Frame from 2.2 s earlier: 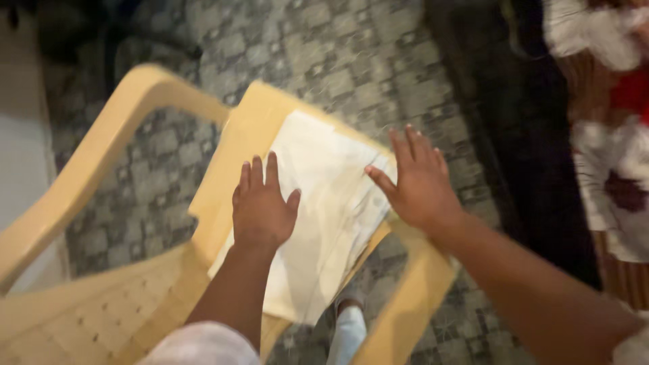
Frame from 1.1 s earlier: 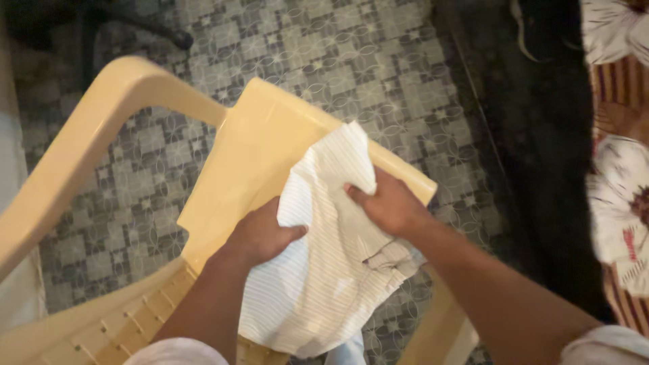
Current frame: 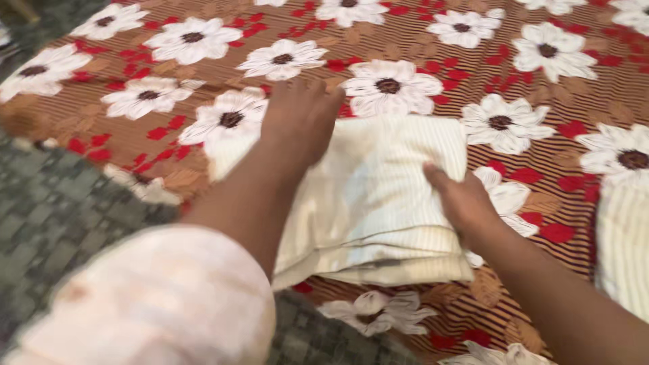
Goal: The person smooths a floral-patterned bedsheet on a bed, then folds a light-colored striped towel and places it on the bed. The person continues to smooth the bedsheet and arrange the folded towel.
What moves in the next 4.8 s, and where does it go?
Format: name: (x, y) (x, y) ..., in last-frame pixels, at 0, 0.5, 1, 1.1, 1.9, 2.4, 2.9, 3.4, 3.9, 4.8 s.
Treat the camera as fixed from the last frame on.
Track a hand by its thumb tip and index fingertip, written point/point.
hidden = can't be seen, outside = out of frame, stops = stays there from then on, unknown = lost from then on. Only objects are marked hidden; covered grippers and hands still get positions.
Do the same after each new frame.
folded cream pinstriped towel: (360, 198) (359, 189) (364, 205) (370, 206) (395, 208) (395, 219) (407, 179) (432, 139) (429, 180) (432, 182)
left hand: (322, 130)/(331, 101) (338, 228)/(342, 162) (329, 241)/(343, 181) (363, 228)/(348, 184) (379, 190)/(365, 174) (334, 153)/(341, 138) (343, 134)/(352, 125) (358, 153)/(378, 135) (381, 145)/(375, 119) (387, 162)/(358, 112)
right hand: (430, 170)/(430, 172) (437, 218)/(472, 204) (442, 188)/(434, 196) (451, 176)/(441, 178) (475, 205)/(500, 183) (463, 209)/(464, 160) (502, 175)/(491, 141) (526, 196)/(505, 172) (484, 191)/(525, 169) (481, 193)/(538, 192)

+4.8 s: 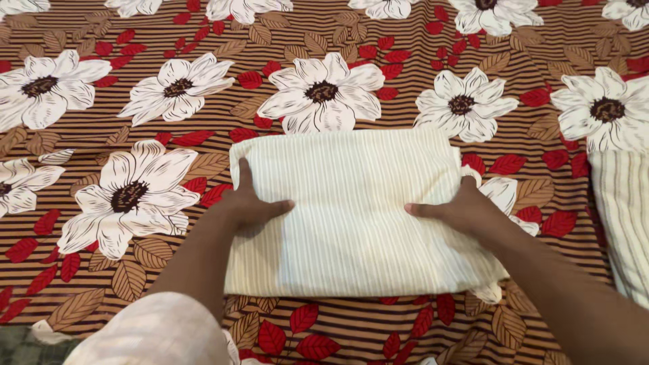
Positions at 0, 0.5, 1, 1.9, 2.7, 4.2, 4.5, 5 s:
folded cream pinstriped towel: (353, 215) (367, 220) (351, 218) (326, 293) (374, 251) stops
left hand: (293, 208)/(234, 158) (274, 194)/(243, 167) (258, 189)/(221, 166) (277, 234)/(246, 193) (325, 249)/(300, 194) (415, 152)/(388, 140) (431, 143)/(419, 102) (402, 158)/(389, 124)
right hand: (408, 210)/(462, 181) (427, 196)/(449, 171) (420, 182)/(456, 147) (367, 244)/(400, 193) (400, 266)/(416, 209) (483, 178)/(516, 147) (482, 173)/(516, 144) (466, 187)/(498, 162)

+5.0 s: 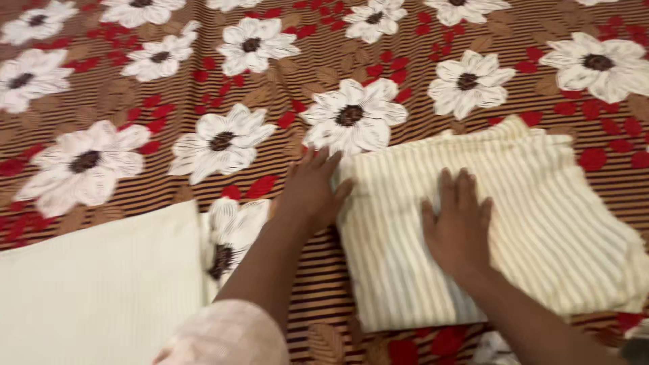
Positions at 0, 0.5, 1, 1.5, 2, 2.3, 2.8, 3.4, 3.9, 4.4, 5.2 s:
left hand: (354, 185)/(338, 152) (242, 217)/(209, 181) (252, 195)/(234, 161) (280, 245)/(289, 211) (228, 270)/(239, 216) (56, 229)/(91, 142) outside outside outside outside outside
right hand: (422, 203)/(448, 172) (248, 223)/(269, 178) (266, 196)/(283, 160) (326, 246)/(342, 207) (326, 233)/(355, 189) (153, 190)/(213, 122) outside outside unknown

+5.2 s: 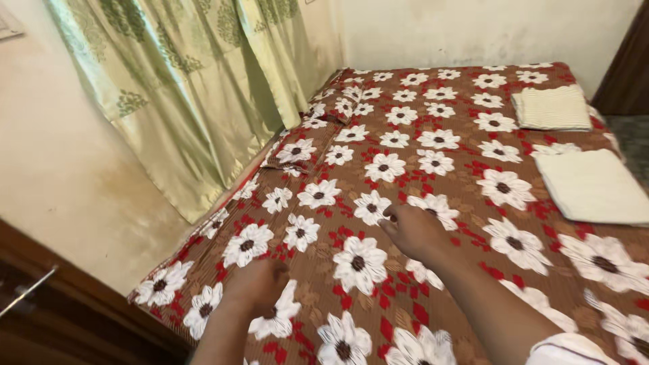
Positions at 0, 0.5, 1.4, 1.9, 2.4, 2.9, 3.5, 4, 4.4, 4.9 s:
brown floral bedsheet: (416, 208) (416, 208) (416, 208) (339, 127) (328, 123) (346, 156) (346, 156) (346, 156) (334, 163) (325, 167)
left hand: (286, 276)/(285, 273) (235, 211)/(235, 213) (264, 167)/(264, 161) (273, 151)/(269, 154) (258, 154)/(261, 149) (265, 169)/(270, 158) (260, 191)/(257, 179) (242, 214)/(238, 202) (218, 215)/(224, 202) (213, 221)/(215, 206)
right hand: (382, 223)/(388, 217) (301, 161)/(310, 157) (294, 162)/(303, 149) (293, 173)/(308, 155) (294, 176)/(310, 158) (295, 169)/(309, 156) (297, 191)/(311, 176) (294, 216)/(308, 200) (292, 210)/(306, 194) (293, 209)/(307, 193)

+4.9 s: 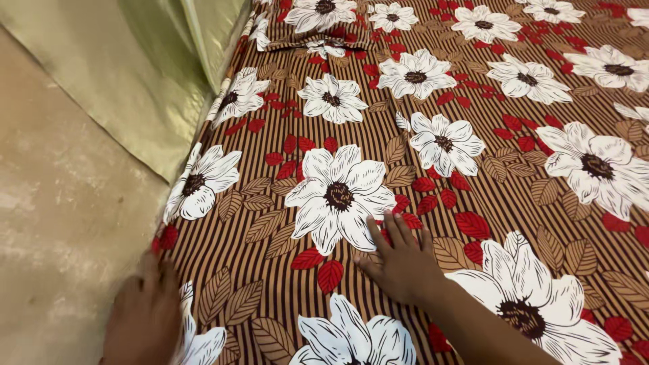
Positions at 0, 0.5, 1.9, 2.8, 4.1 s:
brown floral bedsheet: (421, 167) (408, 185) (412, 240) (413, 176) (413, 176)
left hand: (171, 301)/(169, 264) (224, 297)/(223, 279) outside/(160, 357) outside (384, 334)/(347, 276)
right hand: (358, 261)/(372, 218) (357, 252)/(368, 211) outside outside (459, 339)/(498, 285)

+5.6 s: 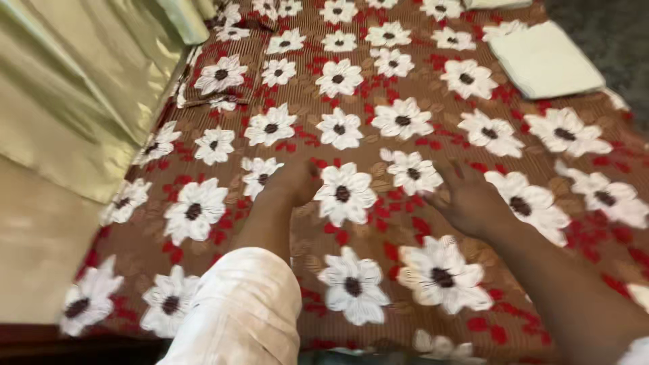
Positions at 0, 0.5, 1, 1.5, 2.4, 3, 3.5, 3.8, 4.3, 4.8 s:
brown floral bedsheet: (350, 152) (350, 152) (350, 152) (350, 152) (493, 143) (526, 146) (513, 146) (527, 139) (548, 152) (548, 152)
left hand: (320, 183)/(313, 173) (422, 200)/(411, 195) (518, 225)/(491, 196) (639, 244)/(612, 228) outside/(633, 187) outside/(618, 140) outside/(613, 144) outside/(612, 147) outside/(613, 147) outside/(618, 211)
right hand: (425, 194)/(441, 161) (555, 212)/(568, 177) (637, 211)/(638, 175) outside outside outside (648, 136)/outside outside (642, 143)/(646, 126) outside

